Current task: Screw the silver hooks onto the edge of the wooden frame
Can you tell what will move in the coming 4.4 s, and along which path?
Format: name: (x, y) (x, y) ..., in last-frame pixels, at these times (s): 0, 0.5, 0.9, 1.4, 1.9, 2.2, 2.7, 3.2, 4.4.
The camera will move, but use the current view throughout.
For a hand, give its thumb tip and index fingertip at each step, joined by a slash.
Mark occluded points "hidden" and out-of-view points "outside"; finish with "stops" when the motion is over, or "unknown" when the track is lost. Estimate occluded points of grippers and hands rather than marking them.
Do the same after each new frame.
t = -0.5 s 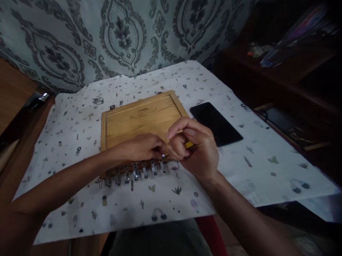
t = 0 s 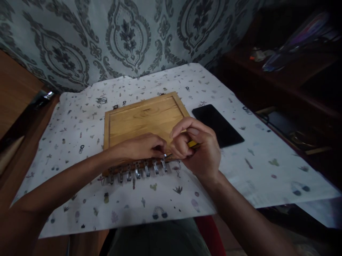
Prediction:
yellow and black screwdriver: (191, 144) (189, 146) (189, 147) (189, 146) (189, 145) (192, 148) (180, 148) (174, 146) (154, 146)
right hand: (184, 124)/(176, 136) (183, 124)/(175, 136) (183, 127)/(175, 137) (181, 127)/(175, 137) (183, 126)/(175, 135) (189, 126)/(181, 136) (174, 126)/(167, 136) (165, 123)/(160, 134) (150, 143)/(157, 127)

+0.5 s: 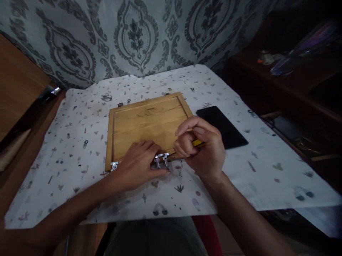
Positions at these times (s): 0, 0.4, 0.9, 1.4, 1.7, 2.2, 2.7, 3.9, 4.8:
yellow and black screwdriver: (194, 144) (194, 144) (194, 143) (195, 143) (198, 145) (185, 145) (179, 143) (160, 142) (164, 144)
right hand: (189, 123)/(181, 134) (189, 125)/(180, 134) (187, 125)/(180, 134) (189, 124)/(181, 133) (195, 124)/(187, 133) (181, 123)/(174, 133) (172, 121)/(166, 131) (157, 139)/(163, 125) (152, 150)/(165, 143)

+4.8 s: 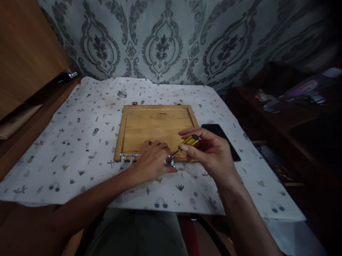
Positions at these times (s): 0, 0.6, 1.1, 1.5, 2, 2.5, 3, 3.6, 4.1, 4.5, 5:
yellow and black screwdriver: (188, 143) (187, 142) (184, 143) (187, 141) (188, 143) (189, 142) (204, 145) (218, 179) (247, 166) (201, 153) (193, 152)
right hand: (178, 145)/(186, 143) (175, 145)/(181, 143) (175, 146)/(181, 145) (173, 143)/(182, 136) (174, 145)/(185, 144) (180, 145)/(182, 142) (191, 142)/(195, 144) (203, 171)/(201, 168) (230, 155)/(224, 159) (243, 122)/(223, 153) (215, 126)/(209, 151)

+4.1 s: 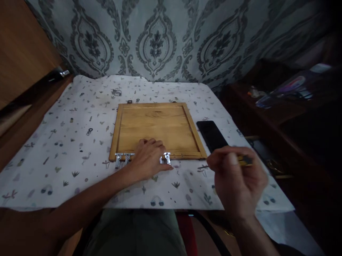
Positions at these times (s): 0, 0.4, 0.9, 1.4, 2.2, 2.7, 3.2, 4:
yellow and black screwdriver: (239, 161) (195, 150) (187, 148) (184, 150) (179, 151) (176, 152) (178, 152) (180, 151)
left hand: (173, 169)/(162, 157) (173, 169)/(163, 157) (173, 169)/(163, 157) (174, 166)/(162, 156) (124, 128)/(125, 127) (104, 104)/(100, 100) (113, 99)/(110, 96) (112, 100)/(113, 100)
right hand: (223, 151)/(217, 154) (234, 117)/(216, 148) (208, 122)/(202, 148) (203, 122)/(198, 148) (193, 122)/(194, 147) (190, 121)/(193, 147) (191, 123)/(193, 147) (194, 125)/(195, 150)

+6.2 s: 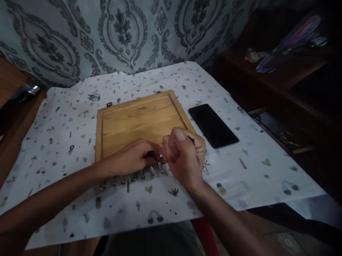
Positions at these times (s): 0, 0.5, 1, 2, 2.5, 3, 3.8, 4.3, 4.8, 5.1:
yellow and black screwdriver: (189, 141) (189, 141) (190, 141) (187, 142) (186, 143) (183, 143) (157, 156) (154, 157) (153, 158) (152, 158)
left hand: (159, 161)/(162, 166) (161, 163)/(164, 167) (163, 163)/(164, 166) (163, 161)/(157, 163) (162, 176)/(153, 158) (163, 177)/(154, 161) stops
right hand: (172, 128)/(180, 156) (173, 130)/(178, 158) (174, 130)/(178, 157) (171, 130)/(178, 158) (171, 129)/(179, 157) (169, 130)/(178, 158) (175, 124)/(194, 157) (172, 126)/(192, 156) (166, 127)/(187, 157) (165, 124)/(184, 155)

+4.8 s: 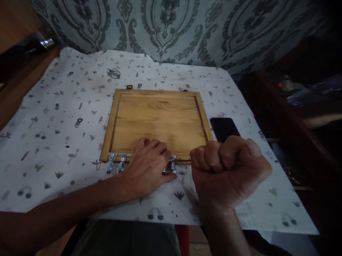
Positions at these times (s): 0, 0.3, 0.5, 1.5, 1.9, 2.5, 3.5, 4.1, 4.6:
yellow and black screwdriver: (189, 161) (188, 160) (215, 152) (202, 157) (205, 165) (203, 162) (206, 165) (204, 163) (203, 168)
right hand: (236, 133)/(233, 171) (237, 129)/(228, 168) (263, 131)/(208, 153) (205, 158)/(206, 140) (198, 165)/(210, 148) (198, 162)/(207, 147) (199, 160)/(209, 155) (200, 161)/(207, 153) (200, 166)/(204, 153)

